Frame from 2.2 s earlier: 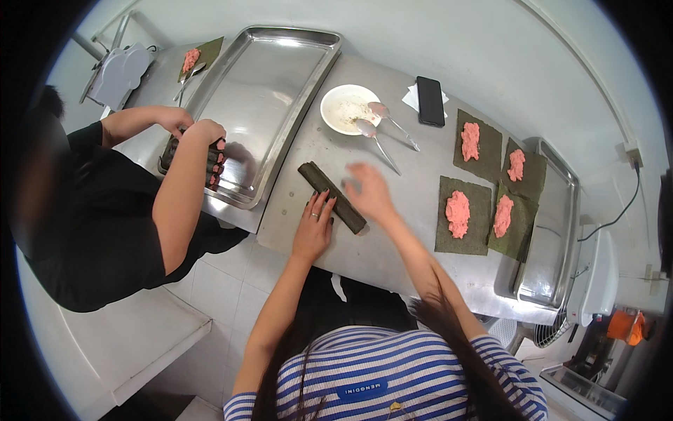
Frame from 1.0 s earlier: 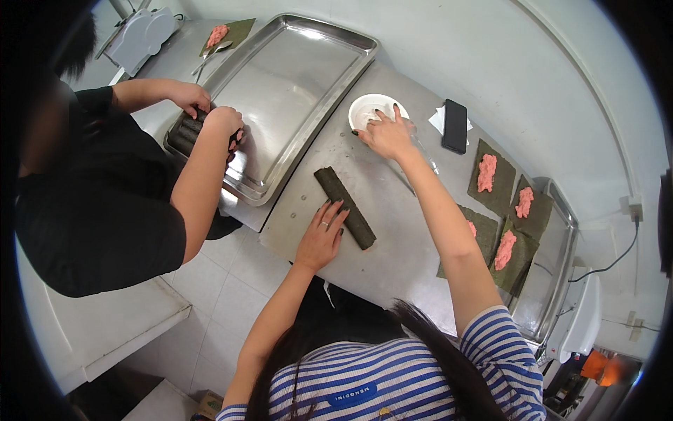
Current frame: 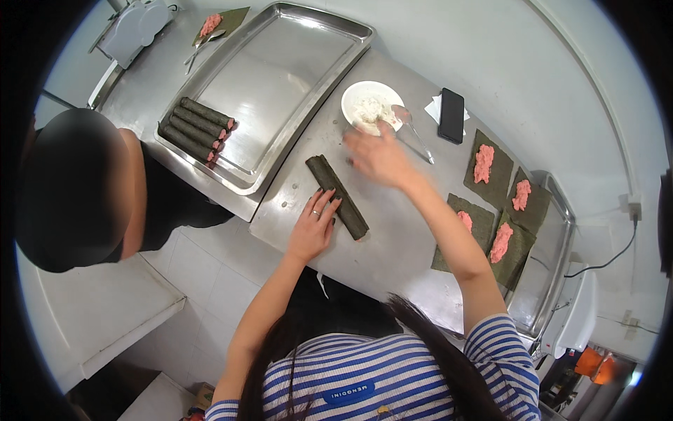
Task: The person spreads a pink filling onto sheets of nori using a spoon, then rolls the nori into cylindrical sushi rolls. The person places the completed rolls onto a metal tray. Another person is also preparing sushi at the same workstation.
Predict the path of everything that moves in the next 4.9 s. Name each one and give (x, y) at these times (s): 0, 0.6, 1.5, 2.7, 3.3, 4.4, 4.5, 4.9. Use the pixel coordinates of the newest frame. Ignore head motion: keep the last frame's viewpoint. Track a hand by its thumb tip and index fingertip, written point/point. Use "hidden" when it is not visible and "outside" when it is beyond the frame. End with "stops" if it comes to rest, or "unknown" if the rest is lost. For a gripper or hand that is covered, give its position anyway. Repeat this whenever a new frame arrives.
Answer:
rolled nori sushi roll: (338, 197) (340, 196) (338, 196) (335, 191) (339, 214) (342, 213) (344, 213) (354, 217)
left hand: (330, 222)/(339, 200) (331, 220)/(340, 200) (330, 220)/(339, 200) (314, 209)/(329, 186) (314, 214)/(322, 203) (316, 210)/(322, 198) (317, 210)/(323, 198) (337, 219)/(346, 209)
right hand: (354, 162)/(349, 144) (361, 127)/(369, 114) (374, 126)/(373, 110) (341, 216)/(343, 197) (362, 232)/(362, 217) (369, 228)/(371, 219) (372, 229)/(374, 221) (375, 232)/(377, 222)

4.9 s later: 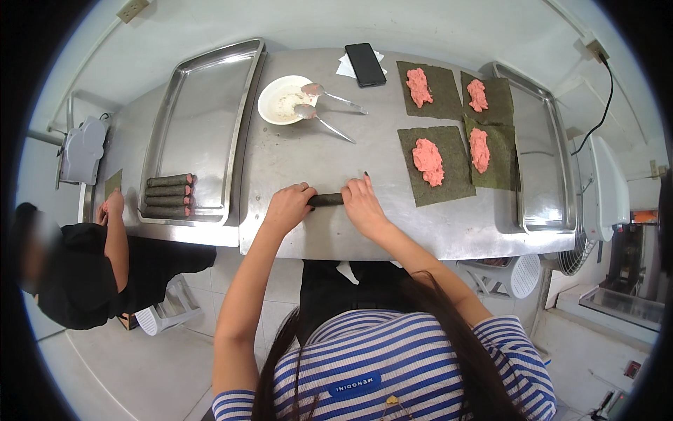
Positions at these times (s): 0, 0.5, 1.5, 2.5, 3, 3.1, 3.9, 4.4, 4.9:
rolled nori sushi roll: (323, 199) (316, 202) (319, 201) (340, 194) (337, 193) (337, 193) (333, 196) (313, 203) (312, 203)
metal spoon: (321, 121) (321, 117) (372, 191) (237, 212) (244, 198) (245, 198) (268, 157) (323, 117) (318, 120)
left hand: (308, 208)/(311, 196) (332, 211)/(332, 196) (340, 208)/(341, 196) (360, 202)/(357, 194) (358, 200)/(355, 192) (358, 200)/(355, 192) (355, 205)/(353, 192) (296, 215)/(293, 193) (292, 211)/(291, 200)
right hand: (350, 202)/(346, 192) (326, 132)/(325, 119) (380, 191)/(383, 190) (262, 184)/(266, 183) (260, 166)/(264, 165) (263, 169)/(266, 168) (289, 135)/(286, 137) (340, 126)/(337, 114) (317, 209)/(312, 201)

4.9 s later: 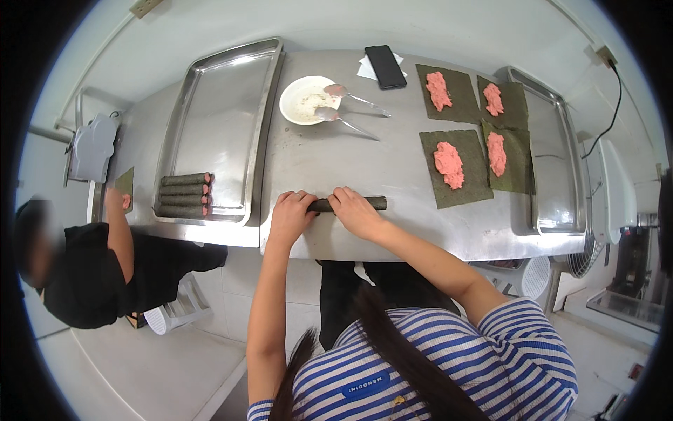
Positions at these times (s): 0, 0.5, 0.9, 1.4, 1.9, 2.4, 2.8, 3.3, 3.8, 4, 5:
rolled nori sushi roll: (335, 204) (343, 212) (337, 225) (347, 254) (325, 263) (221, 183) (193, 164) (194, 172) (195, 172) (200, 172) (187, 170)
left hand: (315, 212)/(315, 200) (319, 217)/(319, 207) (318, 241)/(310, 233) (340, 276)/(332, 266) (319, 276)/(313, 264) (218, 194)/(224, 183) (187, 171)/(196, 163) (182, 177)/(193, 168) (180, 175)/(192, 168) (180, 173)/(195, 165) (194, 167)/(209, 156)
right hand: (340, 210)/(335, 202) (378, 219)/(377, 208) (354, 228)/(341, 220) (359, 256)/(346, 253) (347, 260)/(333, 251) (251, 187)/(245, 175) (209, 167)/(208, 159) (205, 175)/(204, 168) (211, 171)/(207, 165) (216, 157)/(213, 153) (280, 130)/(278, 113)

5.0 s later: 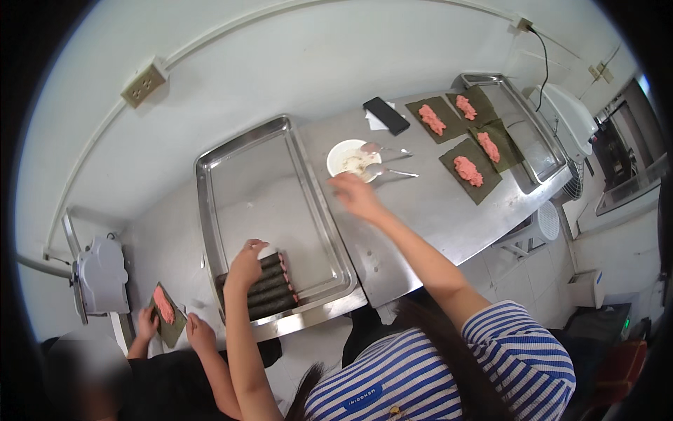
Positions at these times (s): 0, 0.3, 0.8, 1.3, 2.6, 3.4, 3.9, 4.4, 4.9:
metal spoon: (389, 171) (381, 171) (494, 174) (498, 191) (386, 213) (401, 211) (410, 209) hidden hidden
nori sheet with pink filling: (470, 171) (470, 171) (470, 171) (467, 174) (403, 232) (386, 222) stops
left hand: (256, 263)/(267, 246) (365, 259)/(377, 243) (439, 192)/(428, 185) (431, 183)/(427, 182) (371, 249)/(369, 246) (368, 217)/(359, 217) (375, 240)/(373, 234) (418, 229)/(416, 218) (537, 408)/(532, 406)
right hand: (338, 197)/(330, 183) (390, 182)/(386, 170) (489, 182)/(484, 184) (495, 199)/(489, 199) (398, 210)/(390, 211) (384, 219)/(382, 217) (413, 223)/(414, 216) (500, 339)/(501, 333) outside

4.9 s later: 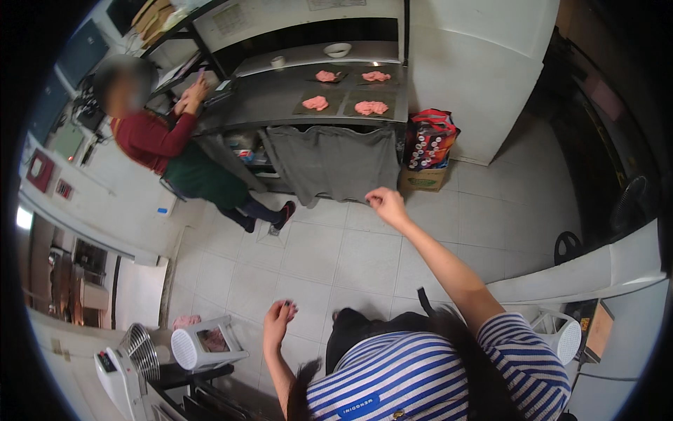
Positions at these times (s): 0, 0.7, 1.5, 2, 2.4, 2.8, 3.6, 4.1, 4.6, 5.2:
nori sheet with pink filling: (370, 104) (373, 106) (390, 115) (393, 129) (390, 131) (388, 133) (385, 138) (373, 117) (369, 111) (440, 68)
nori sheet with pink filling: (375, 76) (375, 76) (375, 76) (375, 76) (375, 76) (402, 81) (419, 94) (402, 56) (288, 67) (268, 80)
left hand: (285, 306)/(290, 306) (373, 149)/(384, 154) (368, 140)/(381, 137) (362, 143)/(379, 141) (357, 142)/(373, 141) (356, 143)/(373, 142) (357, 145)/(371, 147) (364, 139)/(362, 127) (411, 113)/(375, 119) (477, 59)/(459, 68)
right hand: (369, 201)/(366, 199) (390, 131)/(391, 127) (396, 134)/(394, 130) (399, 95)/(398, 97) (400, 91)/(410, 82) (415, 104)/(418, 103) (436, 109)/(426, 108) (386, 65)/(374, 71) (302, 52)/(292, 63) (271, 65)/(267, 76)

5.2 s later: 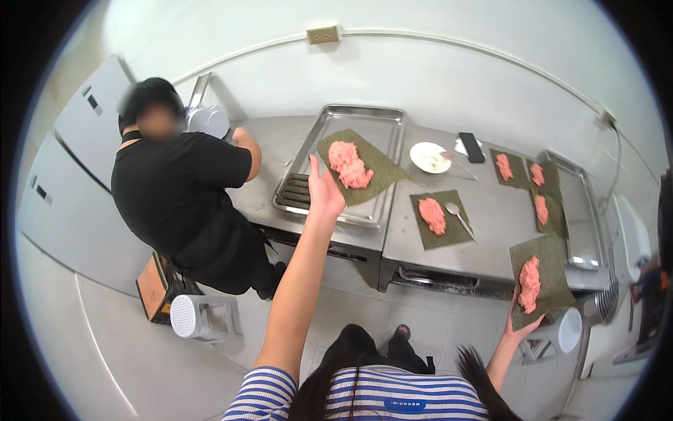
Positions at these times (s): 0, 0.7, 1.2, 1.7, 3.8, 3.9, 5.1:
metal spoon: (460, 218) (460, 218) (460, 218) (460, 218) (518, 309) (517, 308) (520, 295)
nori sheet with pink filling: (441, 218) (441, 218) (441, 218) (441, 218) (502, 306) (502, 304) (511, 306)
nori sheet with pink filling: (357, 166) (339, 155) (326, 158) (329, 168) stops
nori sheet with pink filling: (538, 280) (522, 263) (485, 223) (392, 174) (454, 216) stops
left hand: (307, 153)/(344, 148) (313, 154)/(331, 157) (292, 164)/(304, 170) (311, 134)/(304, 143) (498, 322)/(493, 314) (497, 322)/(492, 314) (501, 310)/(500, 303)
right hand: (547, 302)/(541, 281) (539, 283)/(529, 267) (507, 236)/(490, 224) (424, 163)/(401, 163) (537, 315)/(532, 308) (537, 315)/(532, 308) (537, 303)/(532, 297)

